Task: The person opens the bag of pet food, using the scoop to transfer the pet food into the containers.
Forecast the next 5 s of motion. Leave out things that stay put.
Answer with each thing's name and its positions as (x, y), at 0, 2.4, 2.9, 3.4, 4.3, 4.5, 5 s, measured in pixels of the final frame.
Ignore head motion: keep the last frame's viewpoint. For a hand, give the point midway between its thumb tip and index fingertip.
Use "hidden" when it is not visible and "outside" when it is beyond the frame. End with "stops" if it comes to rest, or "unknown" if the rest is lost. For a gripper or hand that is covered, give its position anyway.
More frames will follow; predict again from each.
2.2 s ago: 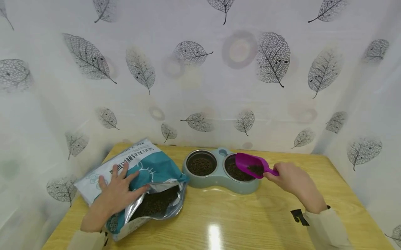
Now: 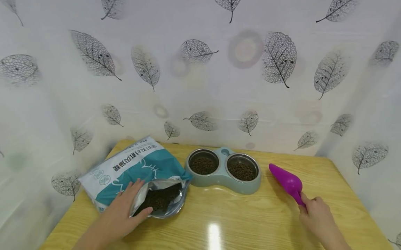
purple plastic scoop: (292, 187) (290, 196) stops
teal and white pet food bag: (135, 178) (133, 183) (134, 184) (130, 176) (112, 170) (112, 172) (117, 163)
left hand: (148, 194) (134, 231) (137, 230) unknown
right hand: (300, 201) (183, 187) (185, 183) (180, 156) (148, 127) (141, 131) (151, 129)

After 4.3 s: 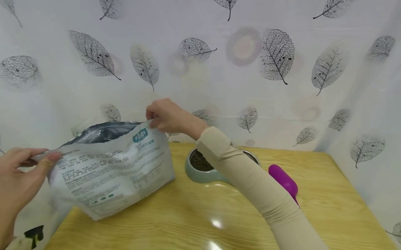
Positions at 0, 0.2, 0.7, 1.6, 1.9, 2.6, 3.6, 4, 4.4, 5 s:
teal and white pet food bag: (114, 169) (114, 171) (119, 161) (125, 162) (124, 163) (124, 163) (126, 164) (126, 165) (126, 164) (122, 167)
left hand: (51, 152) (58, 153) (67, 138) (88, 144) (97, 140) (105, 139) (115, 137) (120, 135) (118, 137) (106, 146)
right hand: (149, 126) (142, 130) (151, 128) (143, 121) (138, 120) (138, 124) (137, 128) (134, 130) (134, 129) (135, 127)

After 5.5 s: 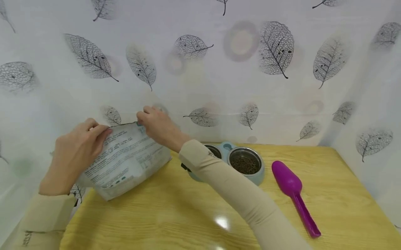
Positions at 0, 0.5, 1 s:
left hand: (109, 130) (117, 128) (108, 126)

